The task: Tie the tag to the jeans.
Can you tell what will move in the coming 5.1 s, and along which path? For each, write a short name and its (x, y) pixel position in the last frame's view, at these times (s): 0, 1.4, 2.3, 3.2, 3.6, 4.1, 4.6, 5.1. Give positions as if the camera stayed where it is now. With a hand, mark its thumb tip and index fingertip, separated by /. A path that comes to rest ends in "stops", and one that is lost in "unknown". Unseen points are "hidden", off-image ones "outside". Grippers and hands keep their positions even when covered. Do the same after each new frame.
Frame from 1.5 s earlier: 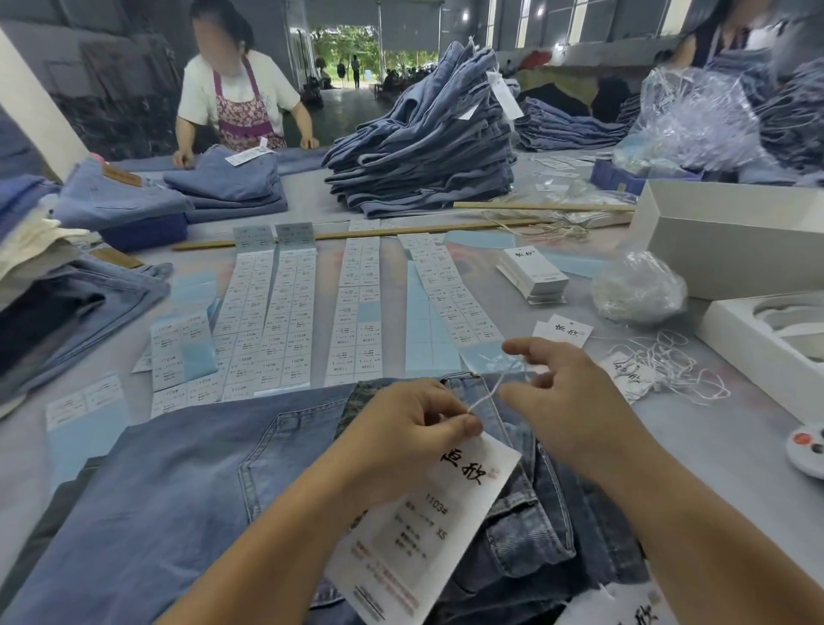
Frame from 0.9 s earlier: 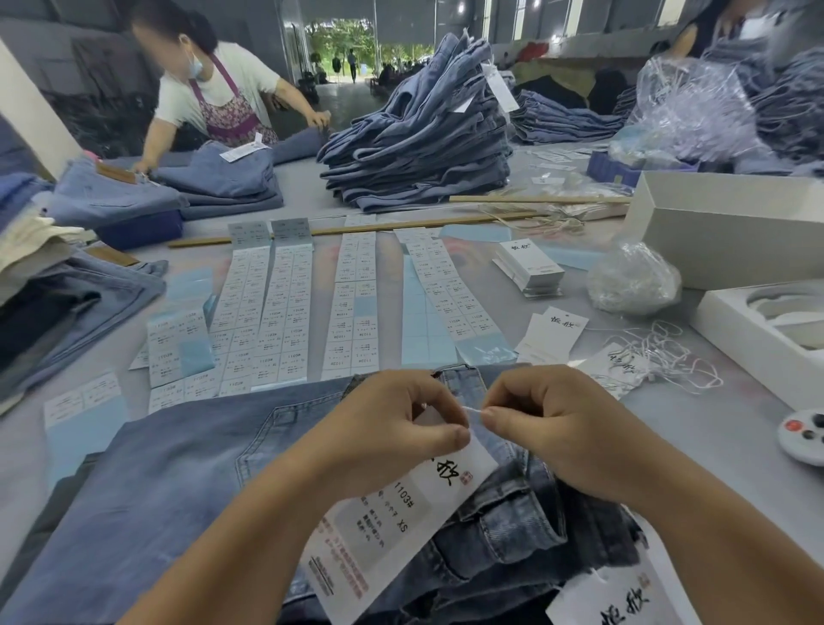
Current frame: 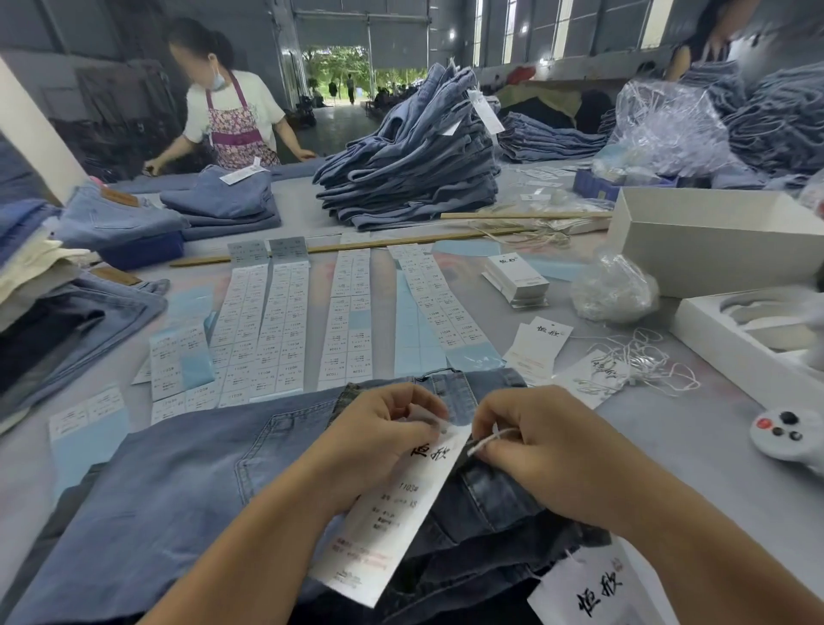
white paper hang tag: (393, 512) (439, 528) (435, 537) (421, 533) (409, 538) (397, 534) (388, 537) (414, 531)
thin white tag string: (489, 439) hidden hidden hidden (472, 412) (481, 424) (491, 436) (502, 450)
left hand: (434, 432)/(448, 422) (440, 452)/(442, 451) (433, 461)/(452, 455) (444, 446)/(461, 456) (456, 449)/(457, 461) (459, 451)/(459, 460) (460, 455)/(463, 463) (448, 432)/(453, 439)
right hand: (471, 443)/(480, 453) (462, 445)/(462, 458) (470, 446)/(445, 439) (474, 439)/(476, 448) (476, 442)/(470, 440) (477, 437)/(469, 431) (476, 440)/(472, 439) (479, 456)/(464, 432)

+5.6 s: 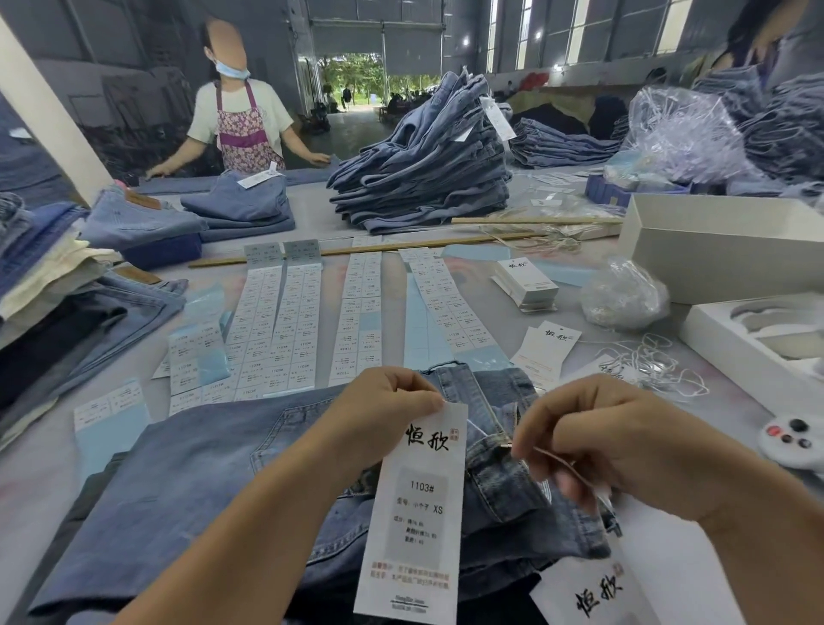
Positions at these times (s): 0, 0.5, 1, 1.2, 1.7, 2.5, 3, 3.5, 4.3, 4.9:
white paper hang tag: (415, 512) (426, 505) (416, 504) (404, 493) (410, 499) (406, 489) (414, 487) (397, 489) (423, 485) (418, 497)
thin white tag string: (541, 452) (495, 440) (494, 446) (490, 442) (501, 443) (490, 454) (489, 453) (480, 449) (474, 453) (474, 436)
left hand: (438, 401)/(438, 412) (455, 390)/(453, 403) (459, 393)/(458, 404) (461, 389)/(446, 390) (440, 423)/(444, 410) (455, 411)/(460, 407) (462, 418)/(458, 394) (458, 401)/(470, 410) (437, 397)/(430, 418) (456, 393)/(450, 412)
right hand: (551, 456)/(516, 465) (499, 439)/(491, 438) (461, 399)/(450, 410) (459, 396)/(454, 412) (468, 415)/(475, 422) (452, 422)/(450, 431) (461, 418)/(457, 426) (454, 408)/(455, 430) (487, 469)/(495, 483) (486, 471)/(496, 485)

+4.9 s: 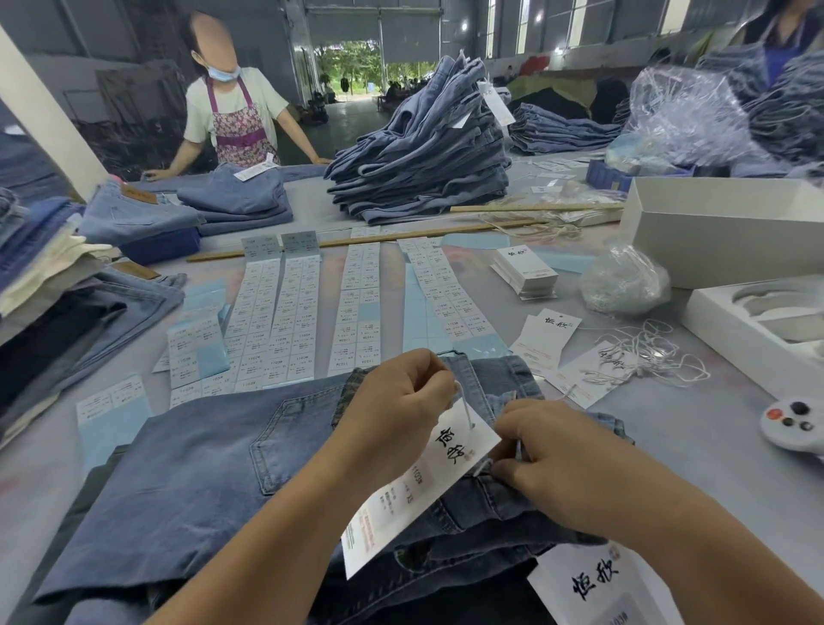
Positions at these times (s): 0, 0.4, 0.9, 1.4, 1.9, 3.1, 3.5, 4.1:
white paper hang tag: (415, 483) (411, 482) (427, 480) (442, 478) (476, 452) (346, 499) (431, 492) (426, 494)
thin white tag string: (470, 423) (486, 424) (498, 420) (499, 415) (498, 416) (506, 426) stops
left hand: (451, 380)/(446, 399) (456, 375)/(462, 389) (479, 381)/(483, 379) (493, 376)/(498, 386) (495, 389)/(504, 387) (505, 393)/(485, 396) (505, 404)/(495, 396) (503, 405)/(489, 401)
right hand: (483, 458)/(492, 471) (501, 407)/(504, 409) (525, 423)/(501, 406) (517, 387)/(505, 392) (512, 386)/(514, 388) (504, 397)/(512, 409) (508, 400)/(518, 409) (501, 403)/(510, 416)

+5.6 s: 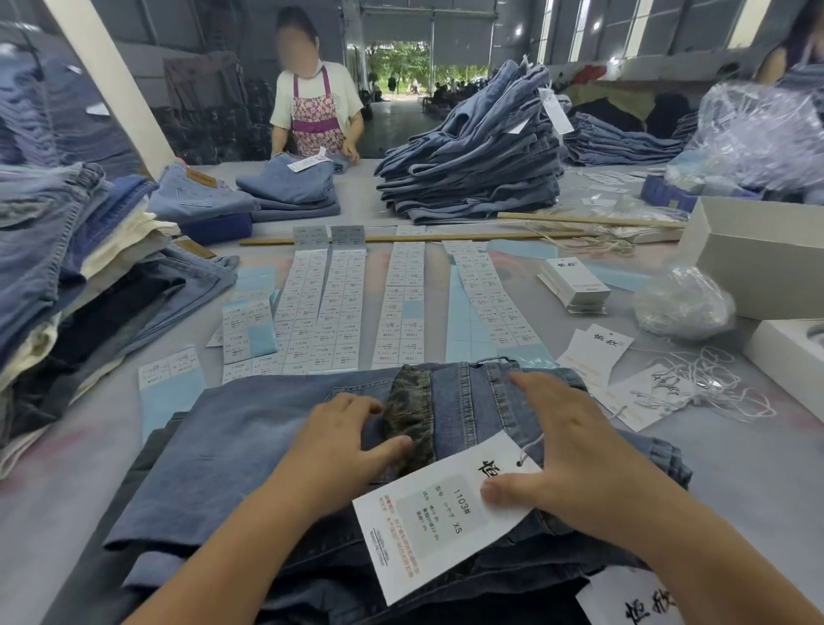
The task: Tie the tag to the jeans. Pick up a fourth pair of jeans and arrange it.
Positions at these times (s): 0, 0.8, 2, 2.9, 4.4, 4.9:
gray-blue jeans with camouflage pocket flap: (39, 238) (39, 238) outside outside outside outside
left hand: (409, 439)/(387, 405) (119, 381)/(107, 383) outside outside (50, 357)/(47, 319) (48, 428)/(25, 380)
right hand: (475, 482)/(502, 360) (131, 408)/(155, 372) outside (123, 309)/(147, 331) (192, 392)/(154, 340) (135, 321)/(138, 358)

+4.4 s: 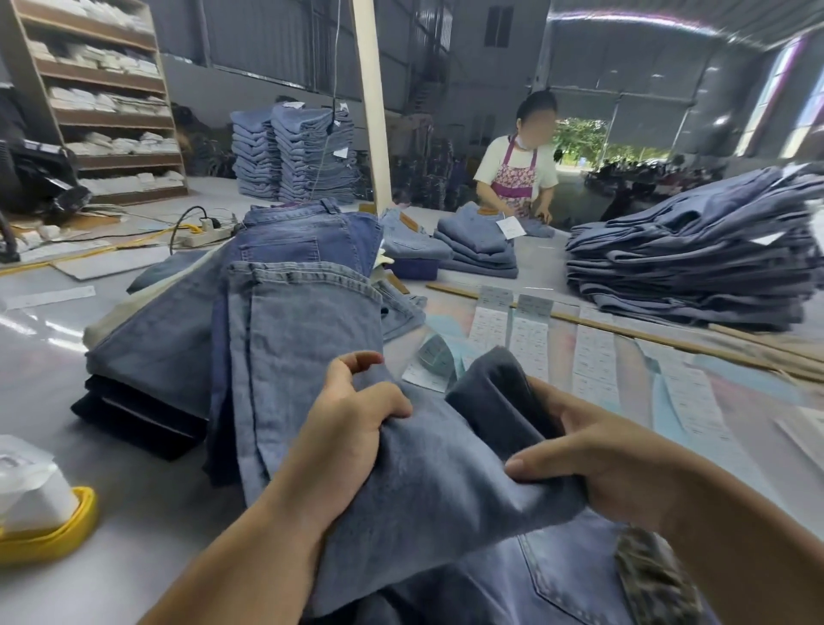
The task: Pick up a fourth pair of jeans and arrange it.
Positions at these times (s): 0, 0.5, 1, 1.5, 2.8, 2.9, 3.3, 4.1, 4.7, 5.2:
gray-blue jeans with camouflage pocket flap: (406, 451) (378, 493) (389, 481) (322, 409) (361, 410) (394, 409) (757, 566) outside outside outside
left hand: (407, 403)/(394, 360) (347, 445)/(336, 393) (380, 447)/(354, 427) (273, 394)/(264, 367) (336, 325)/(343, 295) (371, 312)/(385, 281) (748, 380)/(736, 327) (816, 596)/(781, 541) (516, 481)/(478, 495) (499, 460)/(501, 480)
right hand: (512, 481)/(467, 406) (486, 396)/(462, 424) (430, 438)/(434, 429) (374, 389)/(375, 364) (405, 321)/(425, 310) (459, 306)/(463, 327) outside/(808, 418) outside (584, 552)/(590, 509) (502, 478)/(500, 460)

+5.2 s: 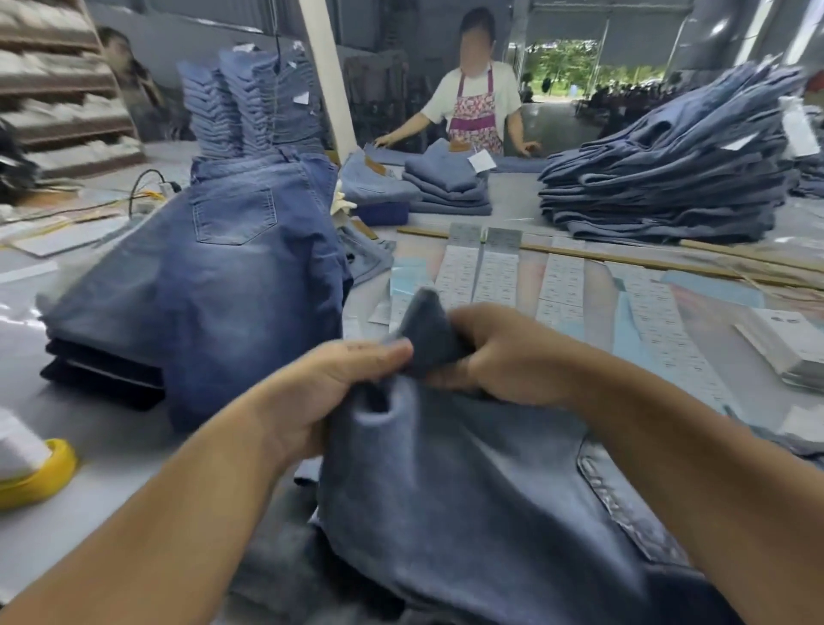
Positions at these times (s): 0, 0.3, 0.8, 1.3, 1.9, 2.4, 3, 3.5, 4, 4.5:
gray-blue jeans with camouflage pocket flap: (515, 496) (510, 493) (530, 507) (534, 527) (540, 520) (613, 539) (607, 544) (602, 536) (597, 538) (604, 538)
left hand: (413, 361)/(427, 384) (349, 401)/(328, 432) (420, 409)/(409, 383) (530, 419)/(497, 421) (789, 538)/(796, 456) outside/(766, 536) (734, 557)/(702, 541) (767, 548)/(783, 565) (760, 504)/outside outside/(815, 510)
right hand: (430, 384)/(429, 368) (398, 412)/(417, 396) (459, 416)/(489, 401) (605, 417)/(637, 404) (695, 420)/(700, 397) outside outside (809, 579)/(794, 565) outside/(806, 540) (821, 572)/(819, 521)

